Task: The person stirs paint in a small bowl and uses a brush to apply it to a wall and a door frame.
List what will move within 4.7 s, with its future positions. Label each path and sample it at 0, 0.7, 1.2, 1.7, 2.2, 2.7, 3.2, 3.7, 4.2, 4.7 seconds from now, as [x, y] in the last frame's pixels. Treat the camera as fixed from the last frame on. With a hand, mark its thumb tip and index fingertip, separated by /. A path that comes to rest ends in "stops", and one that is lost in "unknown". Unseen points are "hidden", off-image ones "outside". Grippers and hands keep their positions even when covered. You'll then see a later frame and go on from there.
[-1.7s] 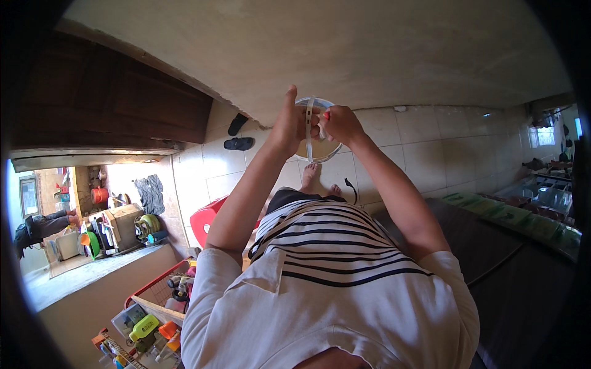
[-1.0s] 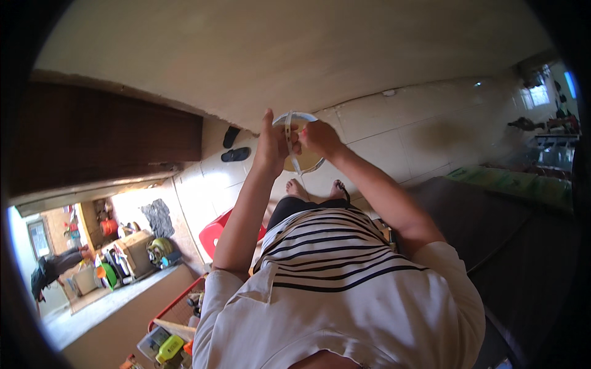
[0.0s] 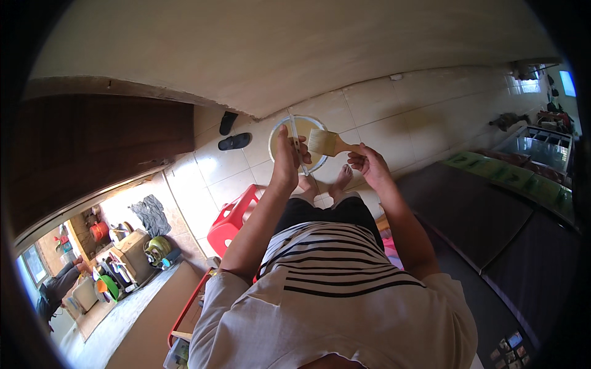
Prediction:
small white paint bucket: [297, 145] [289, 163] [284, 176] [270, 175] [265, 181] [265, 178] [266, 178] [267, 183] stops
wooden paintbrush with red tip: [337, 145] [297, 102] [299, 77] [293, 87] [259, 98] [302, 84] [284, 79] [285, 81] [296, 70] [298, 72]
left hand: [280, 127]/[304, 141] [258, 162]/[277, 170] [254, 171]/[270, 182] [247, 173]/[261, 182] [242, 178]/[255, 186] [241, 178]/[253, 185] [243, 178]/[254, 186] [246, 180]/[258, 187] stops
right hand: [364, 145]/[356, 148] [316, 111]/[312, 106] [316, 88]/[314, 82] [284, 107]/[293, 95] [270, 114]/[270, 104] [296, 102]/[301, 95] [299, 98]/[300, 89] [277, 99]/[285, 90] [311, 85]/[309, 77] [286, 94]/[295, 84]

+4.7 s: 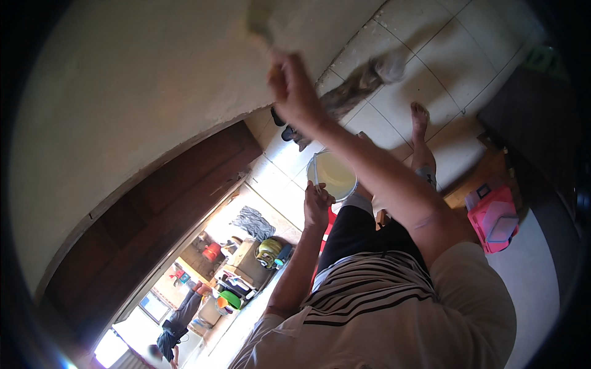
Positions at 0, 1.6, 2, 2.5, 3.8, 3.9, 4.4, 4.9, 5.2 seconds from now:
small white paint bucket: [332, 174] [385, 132] [390, 134] [366, 135] [337, 176] [338, 175] [346, 162] [336, 169] [335, 172]
wooden paintbrush with red tip: [268, 40] outside outside outside [246, 116] [241, 108] outside [238, 118] outside
left hand: [308, 183]/[324, 185] [351, 148]/[371, 151] [354, 149]/[374, 152] [329, 150]/[348, 153] [303, 202]/[321, 197] [302, 201]/[320, 197] [312, 183]/[330, 179] [304, 186]/[320, 181] [307, 181]/[319, 178]
right hand: [275, 75]/[275, 56] outside outside outside [270, 119]/[259, 112] [265, 108]/[254, 102] [352, 1]/outside [266, 115]/[257, 102] outside

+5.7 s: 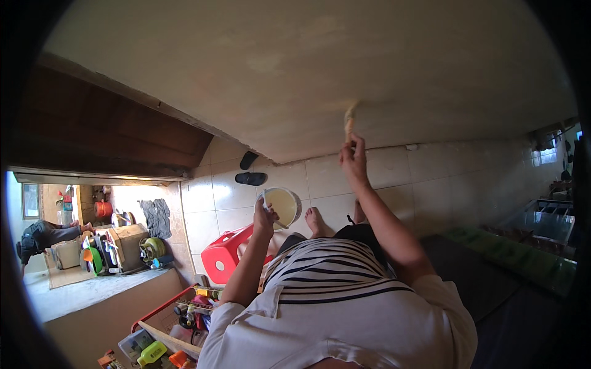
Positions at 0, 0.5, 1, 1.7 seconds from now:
small white paint bucket: [279, 208] [291, 201] [287, 213] [246, 298]
wooden paintbrush with red tip: [349, 126] [377, 162] [410, 230] hidden
left hand: [261, 197]/[270, 203] [272, 178]/[284, 192] [246, 148]/[293, 189] [164, 75]/[305, 247]
right hand: [347, 144]/[350, 137] [399, 182]/[395, 176] [449, 244]/[436, 235] [319, 180]/[326, 195]

